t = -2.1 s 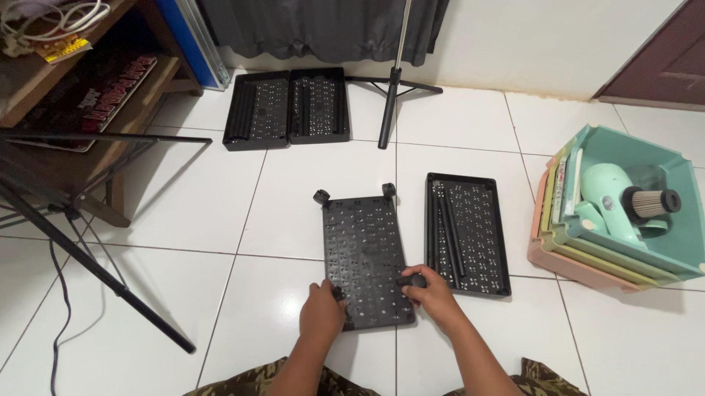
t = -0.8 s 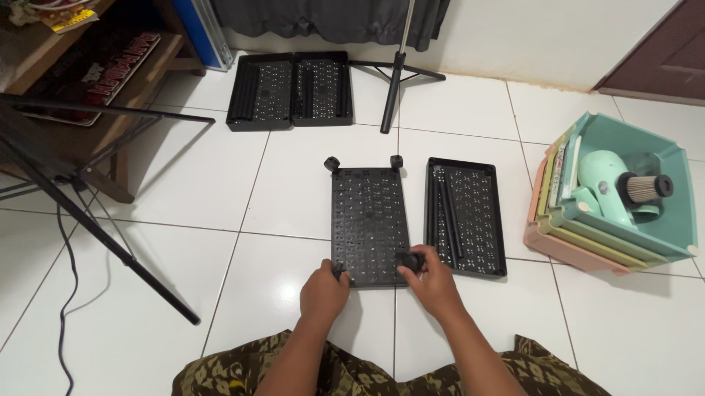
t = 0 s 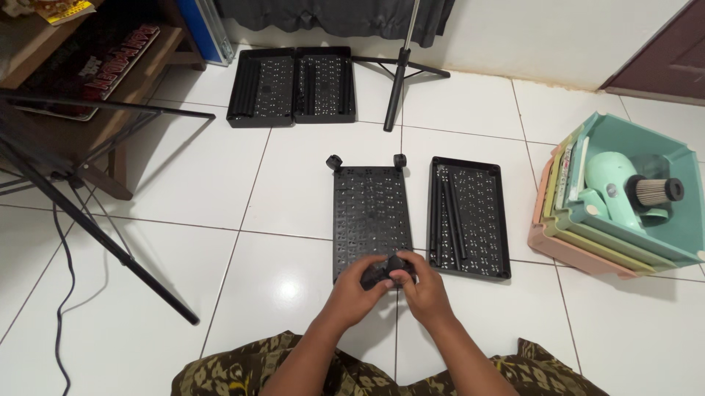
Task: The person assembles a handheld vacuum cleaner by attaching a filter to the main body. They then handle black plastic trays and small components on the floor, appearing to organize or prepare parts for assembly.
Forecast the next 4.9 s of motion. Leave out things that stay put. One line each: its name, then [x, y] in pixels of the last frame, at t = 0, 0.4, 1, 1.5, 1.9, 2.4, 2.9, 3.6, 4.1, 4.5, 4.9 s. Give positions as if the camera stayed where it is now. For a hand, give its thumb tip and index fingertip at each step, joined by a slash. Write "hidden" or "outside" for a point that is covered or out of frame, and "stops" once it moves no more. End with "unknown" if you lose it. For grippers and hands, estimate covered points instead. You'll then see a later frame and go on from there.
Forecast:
black caster wheel: [398, 264] [391, 268] [392, 267] [394, 267] [394, 269] [390, 270] [385, 261] [383, 261] [383, 258] [382, 258] [391, 260]
left hand: [389, 283]/[383, 259] [385, 280]/[380, 265] [382, 281]/[379, 263] [379, 283]/[381, 264] [377, 282]/[377, 264] [375, 280]/[375, 266] [373, 280]/[370, 266] [373, 281]/[369, 268] [373, 281]/[367, 265] [373, 277]/[365, 265] [386, 280]/[376, 266]
right hand: [394, 272]/[399, 255] [388, 278]/[398, 261] [396, 272]/[397, 252] [393, 280]/[398, 256] [390, 281]/[395, 256] [386, 284]/[391, 261] [388, 279]/[390, 250] [392, 276]/[390, 251] [390, 275]/[401, 240] [393, 272]/[395, 253] [400, 266]/[403, 255]

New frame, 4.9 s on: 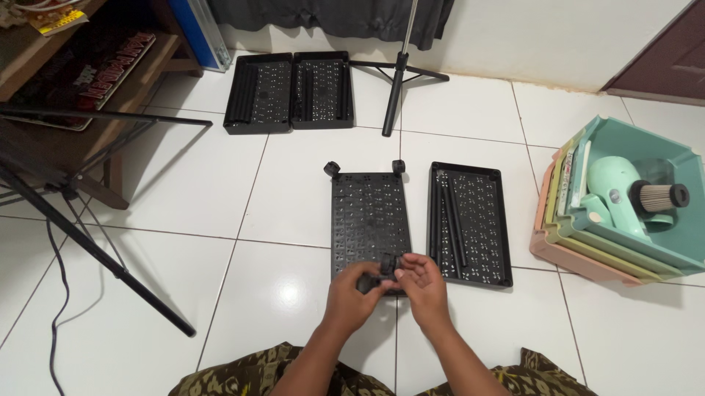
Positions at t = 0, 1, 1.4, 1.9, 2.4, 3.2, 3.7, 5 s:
black caster wheel: [367, 283] [363, 281] [362, 280] [356, 277] [344, 279] [343, 283] [340, 278] [323, 264]
black caster wheel: [390, 265] [386, 272] [387, 272] [423, 261] [427, 274] [411, 281] [409, 277] [405, 273]
left hand: [385, 286]/[375, 272] [382, 280]/[377, 270] [382, 277]/[378, 269] [377, 277]/[363, 272] [350, 286]/[343, 273] [346, 294]/[337, 281] [345, 290]/[334, 272] [332, 266]/[313, 242]
right hand: [400, 272]/[402, 260] [390, 282]/[392, 267] [391, 281]/[392, 264] [419, 267]/[421, 248] [418, 281]/[420, 273] [409, 287]/[414, 276] [408, 286]/[415, 272] [404, 291]/[407, 261]

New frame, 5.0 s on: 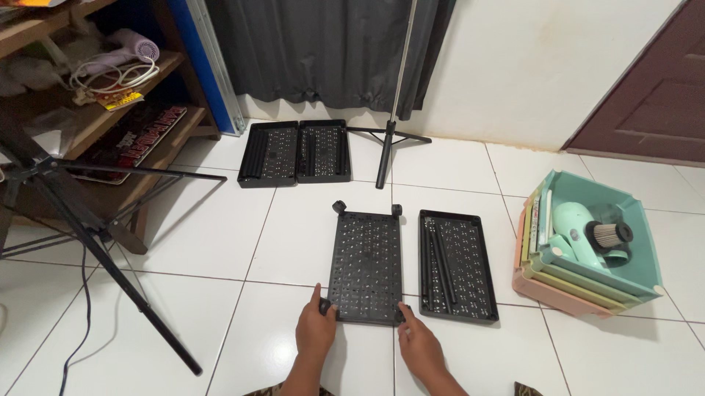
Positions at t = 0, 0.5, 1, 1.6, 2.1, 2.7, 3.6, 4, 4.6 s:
left hand: [333, 308]/[315, 285] [323, 295]/[299, 286] [308, 293]/[314, 282] [332, 307]/[322, 294] [332, 310]/[329, 298] [338, 309]/[328, 297] [339, 312]/[328, 294] [346, 318]/[330, 286] [373, 323]/[365, 293]
right hand: [400, 332]/[402, 303] [402, 340]/[407, 299] [400, 341]/[411, 299] [399, 338]/[413, 297] [396, 338]/[413, 298] [394, 333]/[413, 300] [393, 324]/[411, 296] [396, 316]/[406, 298] [391, 318]/[400, 294]

